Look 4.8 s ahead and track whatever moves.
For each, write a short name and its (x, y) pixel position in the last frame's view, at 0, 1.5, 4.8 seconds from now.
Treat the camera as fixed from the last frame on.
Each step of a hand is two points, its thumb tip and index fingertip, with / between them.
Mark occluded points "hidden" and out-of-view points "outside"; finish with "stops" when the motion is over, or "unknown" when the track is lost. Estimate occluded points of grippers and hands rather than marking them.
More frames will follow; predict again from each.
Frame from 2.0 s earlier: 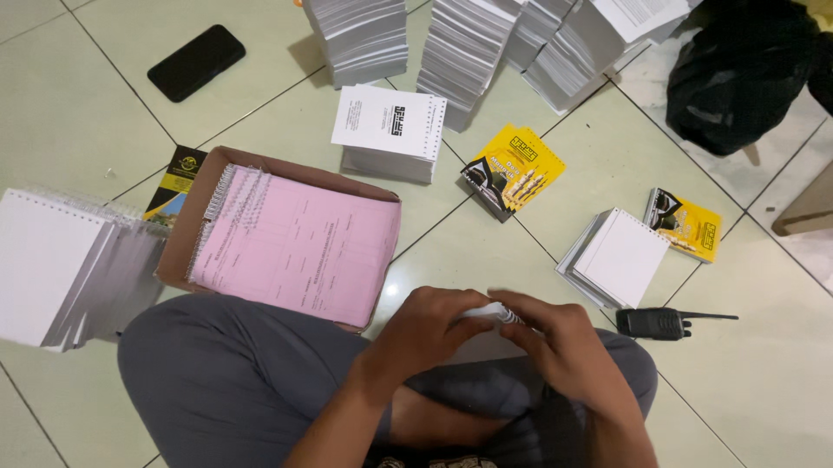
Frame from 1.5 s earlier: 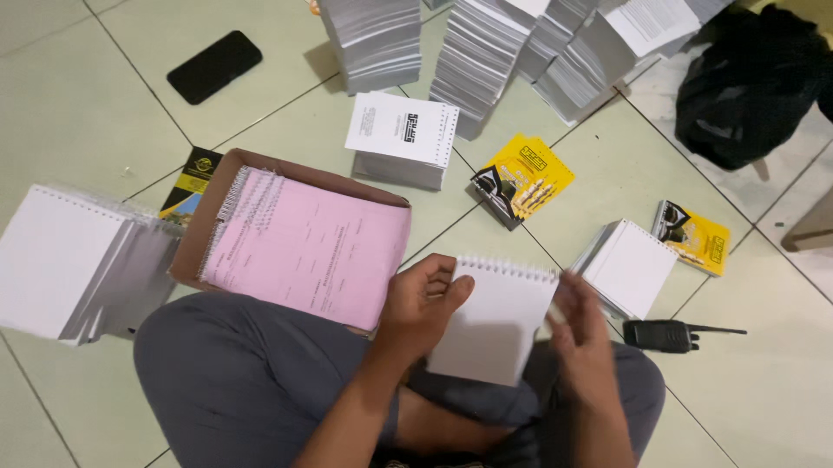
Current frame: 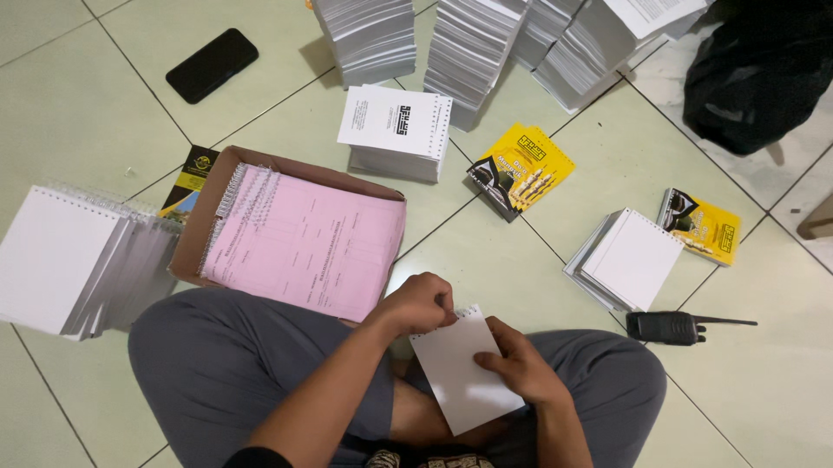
white spiral-bound booklet: (466, 372) (469, 382) (487, 308)
left hand: (450, 318)/(447, 319) (456, 347)/(449, 333) (473, 293)/(486, 266)

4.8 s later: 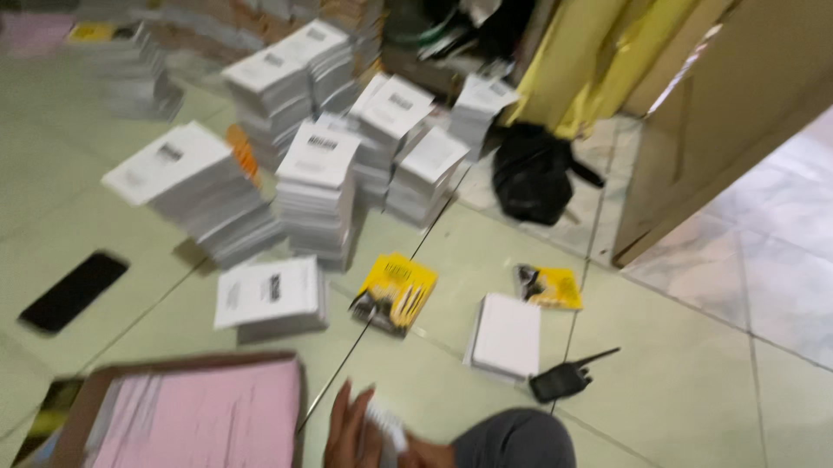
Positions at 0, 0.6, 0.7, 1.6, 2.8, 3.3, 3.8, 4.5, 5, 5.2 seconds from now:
white spiral-bound booklet: (385, 433) (350, 460) (353, 464) (386, 445) outside outside outside outside outside outside
left hand: (368, 423)/(372, 392) (294, 445)/(333, 352) (294, 442)/(335, 353) (334, 416)/(335, 393) (365, 463)/(361, 466) outside (365, 463)/(357, 465) outside stops

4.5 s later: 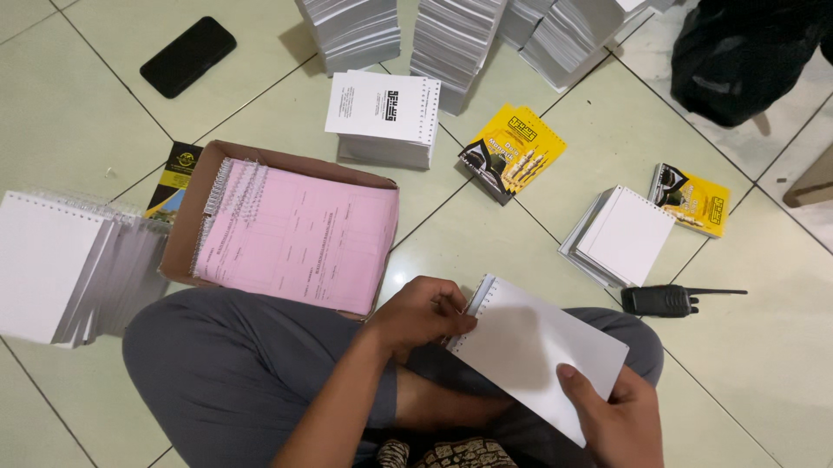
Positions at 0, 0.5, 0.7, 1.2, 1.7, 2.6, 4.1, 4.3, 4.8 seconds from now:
white spiral-bound booklet: (536, 356) (547, 358) (548, 358) (530, 351) (525, 351) (538, 356) (492, 338) stops
left hand: (475, 323)/(461, 318) (476, 319)/(468, 319) (477, 318)/(468, 320) (472, 319)/(472, 310) (476, 319)/(476, 311) (497, 296)/(476, 310) (467, 320)/(454, 314) (477, 324)/(469, 278) (448, 326)/(452, 290)
right hand: (566, 369)/(565, 363) (574, 376)/(572, 376) (578, 371)/(574, 363) (568, 357)/(563, 355) (562, 355)/(558, 353) (583, 359)/(576, 359) (552, 351)/(571, 331) (519, 329)/(539, 290) (473, 304)/(471, 292)

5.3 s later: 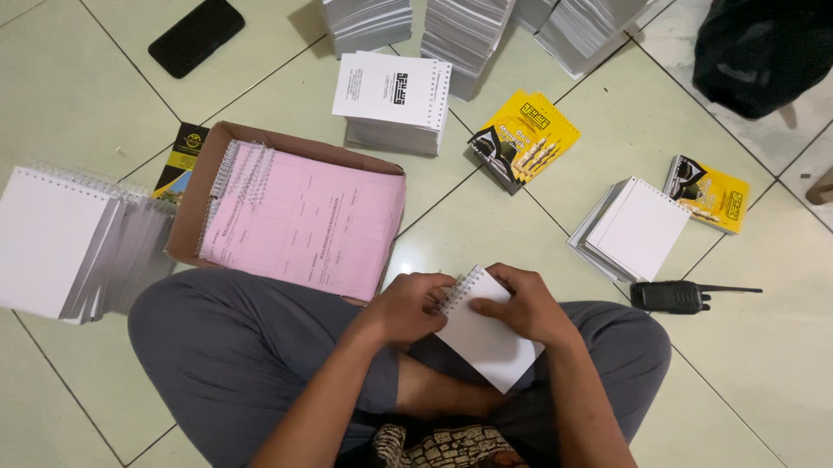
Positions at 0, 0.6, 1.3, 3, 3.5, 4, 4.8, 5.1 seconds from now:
white spiral-bound booklet: (488, 330) (484, 329) (473, 339) hidden hidden (480, 267) (419, 275) (425, 296)
left hand: (444, 319)/(458, 288) (444, 309)/(455, 293) (454, 280)/(457, 283) unknown

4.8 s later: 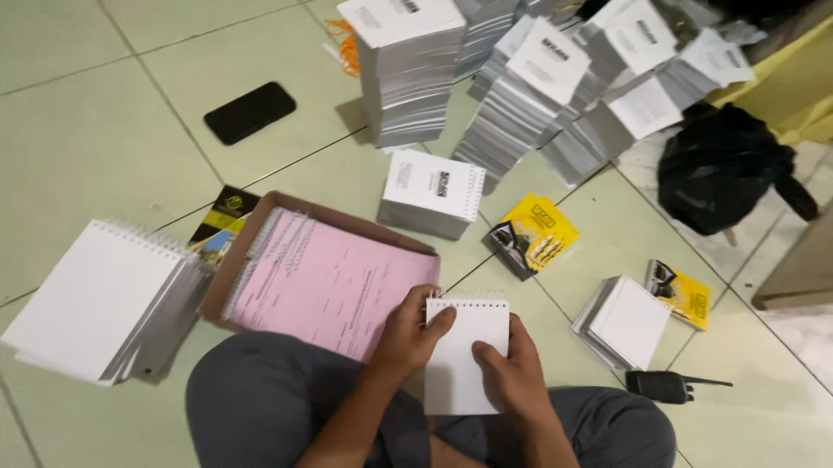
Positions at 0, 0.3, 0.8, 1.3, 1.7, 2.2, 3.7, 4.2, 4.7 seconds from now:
white spiral-bound booklet: (466, 355) (466, 375) (458, 333) (129, 253) (101, 278) (123, 282) (119, 289) stops
white punched page block with black logo: (432, 183) (432, 183) (432, 183) (432, 183) (432, 183) (432, 183) (411, 184) (413, 185) (420, 208)
left hand: (450, 311)/(444, 291) (448, 319)/(451, 309) (468, 396)/(433, 333) (193, 314)/(121, 261) (135, 330)/(78, 277) (156, 337)/(84, 278) (381, 188)/(375, 177) (386, 188)/(379, 176) (389, 221)/(387, 188)
right hand: (479, 346)/(483, 319) (479, 364)/(484, 339) (480, 339)/(478, 311) (476, 360)/(467, 352) (491, 359)/(481, 359) (487, 367)/(480, 362) (449, 218)/(473, 203) (437, 225)/(455, 206) (503, 266)/(510, 251)

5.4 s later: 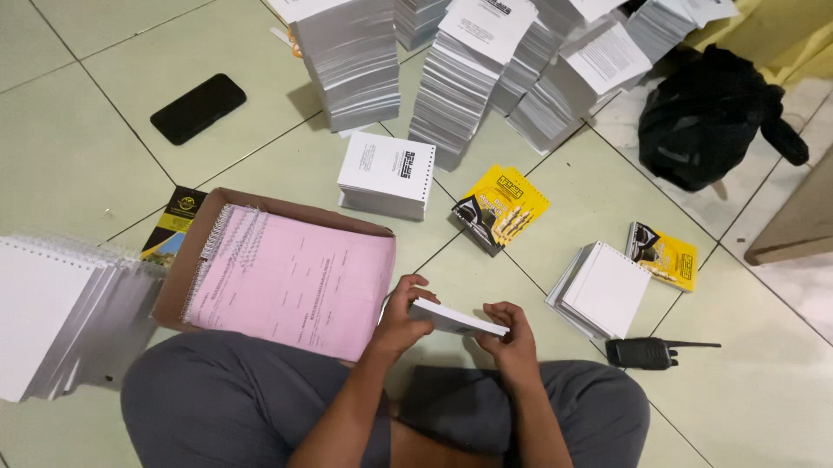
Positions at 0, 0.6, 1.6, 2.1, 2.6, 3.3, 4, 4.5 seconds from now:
white punched page block with black logo: (457, 319) (458, 317) (456, 309) (473, 339) (440, 343) (431, 319) (408, 325) (401, 325)
yellow booklet cover: (498, 208) (498, 208) (498, 208) (498, 208) (498, 208) (516, 217) (440, 328) (436, 330)
left hand: (426, 329)/(427, 288) (435, 316)/(435, 303) (418, 311)/(422, 291) (438, 334)/(445, 315) (425, 345)/(434, 332) (417, 321)/(427, 308) stops
right hand: (479, 336)/(493, 311) (481, 329)/(489, 310) (484, 323)/(486, 309) (512, 324)/(501, 314) (460, 295)/(452, 290) (519, 237)/(535, 245) (567, 287)/(564, 289) (624, 304)/(647, 317)

